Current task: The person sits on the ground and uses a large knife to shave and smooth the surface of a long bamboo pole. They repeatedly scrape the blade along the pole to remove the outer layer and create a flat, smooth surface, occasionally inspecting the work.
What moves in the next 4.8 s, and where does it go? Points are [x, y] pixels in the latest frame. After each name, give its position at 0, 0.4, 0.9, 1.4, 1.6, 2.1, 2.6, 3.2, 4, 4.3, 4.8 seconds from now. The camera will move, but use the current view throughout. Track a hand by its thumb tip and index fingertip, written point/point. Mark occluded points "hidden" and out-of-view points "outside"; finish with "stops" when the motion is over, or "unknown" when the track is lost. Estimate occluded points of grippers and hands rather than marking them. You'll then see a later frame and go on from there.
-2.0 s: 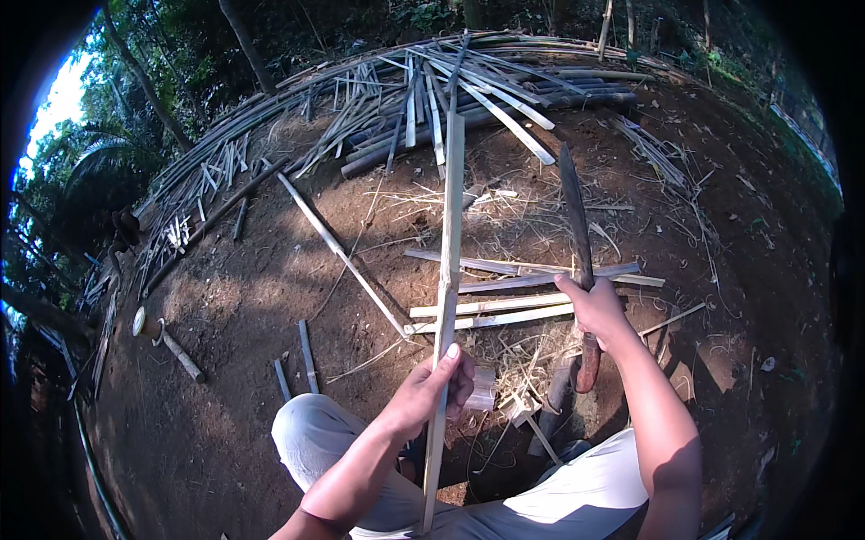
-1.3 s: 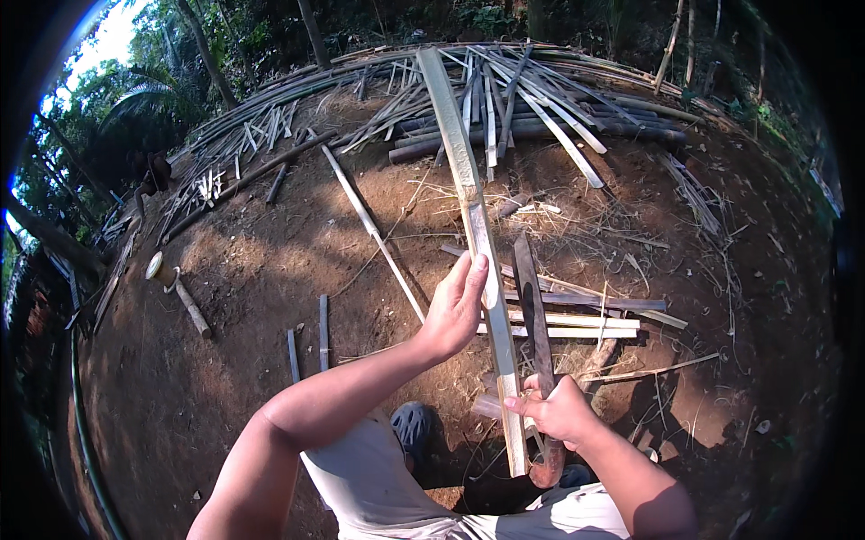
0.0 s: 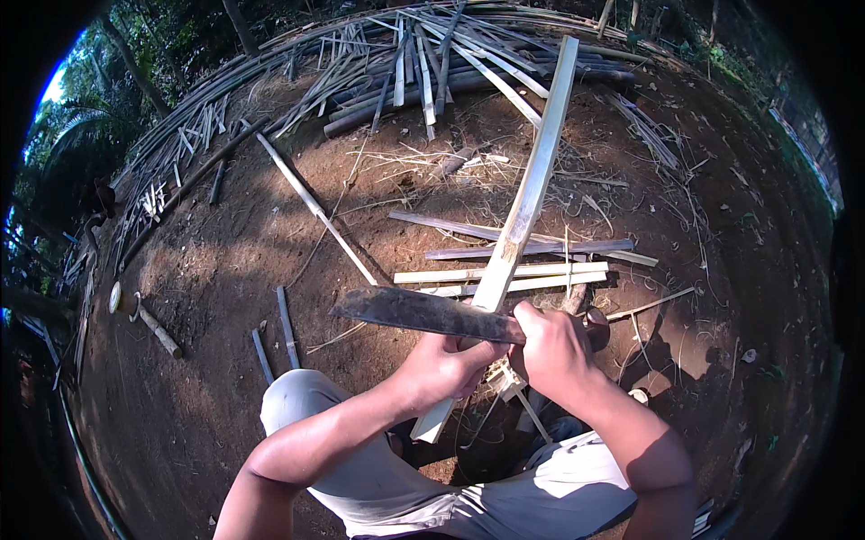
long pale bamboo slat: [508, 250] [495, 240] [515, 235] [506, 250] [496, 247] [496, 259] [487, 249] [469, 253] [468, 264] [483, 288] [518, 287]
machete with curved wooden handle: [466, 321] [513, 290] [501, 276] [490, 293] [467, 304] [461, 334] [524, 286] [435, 359] [451, 301] [484, 261] [648, 230]
left hand: [498, 345]/[495, 342] [499, 356]/[488, 346] [509, 375]/[497, 362] [500, 374]/[484, 363] [493, 376]/[478, 363] [491, 375]/[476, 365] [485, 367]/[471, 355] [478, 376]/[464, 363] [486, 373]/[471, 359] [481, 391]/[470, 374] [489, 405]/[476, 395]
right hand: [515, 336]/[522, 325] [549, 287]/[555, 293] [547, 295]/[548, 301] [540, 292]/[540, 298] [534, 300]/[532, 307] [513, 315]/[518, 319] [557, 271]/[565, 277] [506, 312]/[508, 319] [514, 307]/[514, 311] [533, 292]/[533, 297] [638, 251]/[643, 260]

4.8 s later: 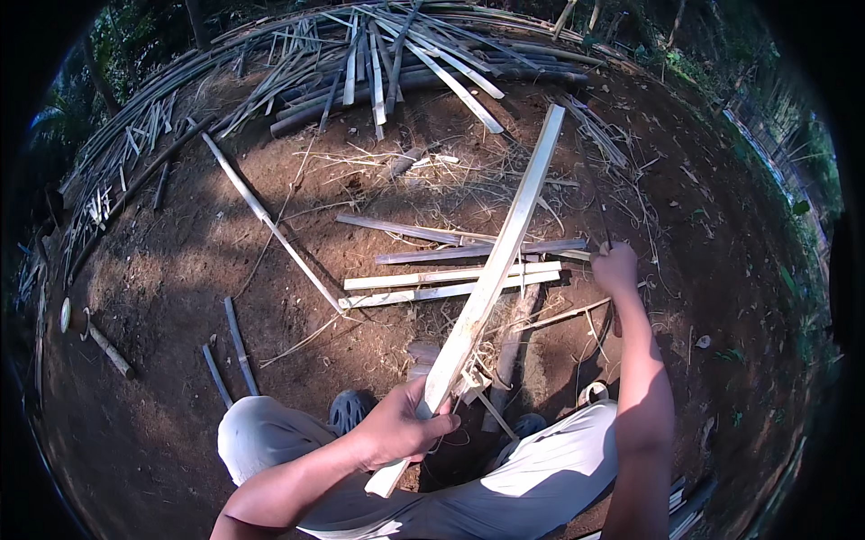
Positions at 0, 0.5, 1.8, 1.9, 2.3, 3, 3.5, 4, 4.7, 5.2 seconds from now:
long pale bamboo slat: [484, 297] [499, 279] [445, 255] [433, 267] [409, 261] [479, 254] [482, 269] [490, 272] [485, 309] [479, 319]
machete with curved wooden handle: [605, 232] [569, 223] [638, 282] [587, 304] [536, 273] [439, 329] [505, 240] [479, 315] [526, 253] [502, 292]
left hand: [464, 417]/[449, 408] [462, 343]/[472, 379] [445, 281]/[460, 291] [424, 302]/[435, 310] [402, 313]/[414, 304] [470, 322]/[477, 331] [469, 330]/[471, 355] [466, 347]/[469, 366] [457, 382]/[457, 398] [449, 396]/[448, 412]
right hand: [595, 253]/[601, 262] [532, 244]/[527, 255] [625, 286]/[618, 270] [571, 312]/[566, 295] [536, 284]/[523, 272] [500, 307]/[503, 305] [544, 254]/[546, 254] [532, 281]/[531, 285] [552, 284]/[554, 284] [544, 298]/[544, 297]

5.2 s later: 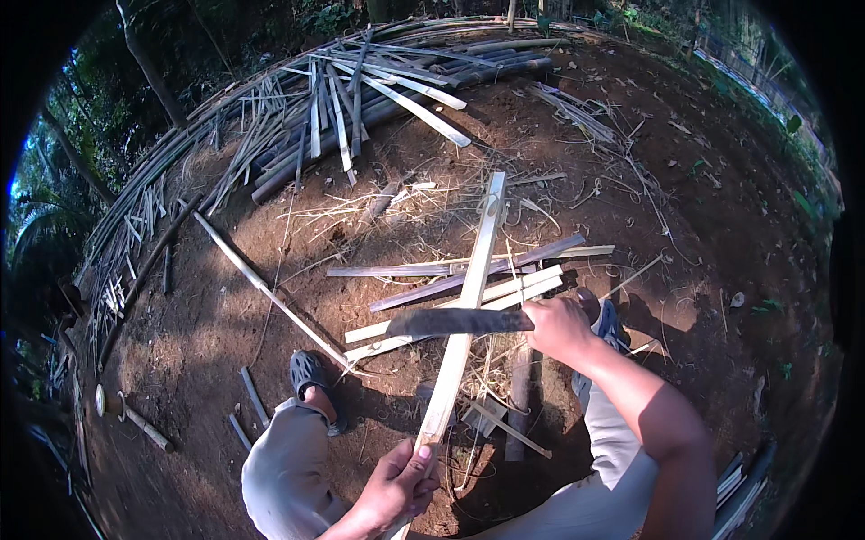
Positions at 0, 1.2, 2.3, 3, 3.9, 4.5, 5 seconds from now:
long pale bamboo slat: [453, 364] [462, 360] [448, 365] [468, 401] [551, 382] [321, 339] [251, 307]
machete with curved wooden handle: [489, 321] [572, 244] [453, 428] [470, 367] [555, 216] [501, 254] [435, 310]
left hand: [430, 450]/[435, 465] [446, 448]/[456, 443] [475, 449]/[470, 465] [498, 471]/[483, 481] [528, 498]/[516, 499] [366, 398]/[393, 407] [305, 321]/[344, 310]
right hand: [537, 317]/[538, 315] [544, 270]/[539, 292] [483, 383]/[491, 385] [511, 318]/[513, 322] [545, 249]/[549, 254] [477, 283]/[497, 304] [421, 353]/[427, 351]

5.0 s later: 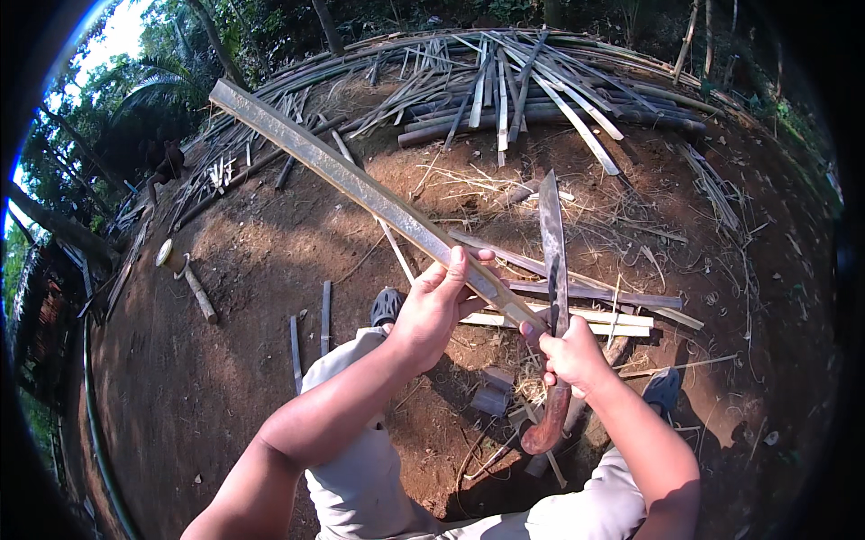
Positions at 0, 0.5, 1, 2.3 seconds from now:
long pale bamboo slat: [403, 219] [482, 292] [567, 267] [387, 221]
machete with curved wooden handle: [557, 297] [630, 271] [613, 272] [545, 341]
left hand: [459, 249]/[490, 258] [403, 298]/[393, 261] [516, 347]/[502, 349] [434, 290]/[430, 303]
right hand: [528, 328]/[532, 331] [609, 312]/[616, 307] [609, 299]/[614, 302] [546, 371]/[561, 380]

